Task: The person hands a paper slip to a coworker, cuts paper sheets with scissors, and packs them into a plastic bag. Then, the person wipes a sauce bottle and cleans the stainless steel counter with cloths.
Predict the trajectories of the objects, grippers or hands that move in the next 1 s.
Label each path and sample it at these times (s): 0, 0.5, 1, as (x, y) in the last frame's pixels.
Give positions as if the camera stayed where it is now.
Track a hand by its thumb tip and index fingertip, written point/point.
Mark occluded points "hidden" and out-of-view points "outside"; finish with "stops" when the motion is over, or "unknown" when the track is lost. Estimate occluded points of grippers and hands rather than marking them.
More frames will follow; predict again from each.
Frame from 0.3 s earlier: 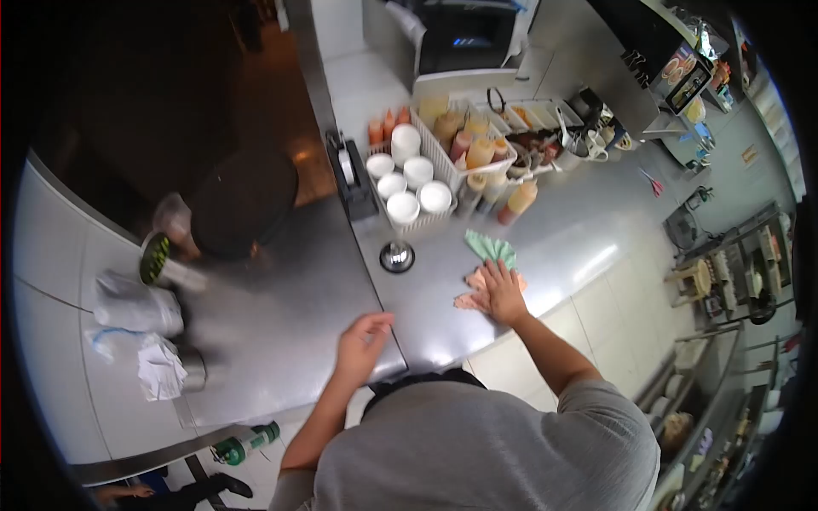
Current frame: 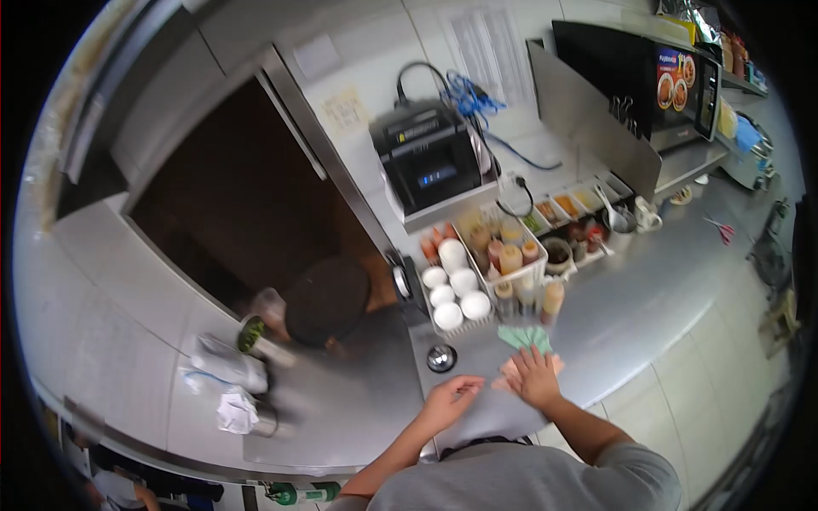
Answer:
left hand: (476, 389)/(479, 381) (524, 319)/(515, 320) (460, 287)/(454, 308)

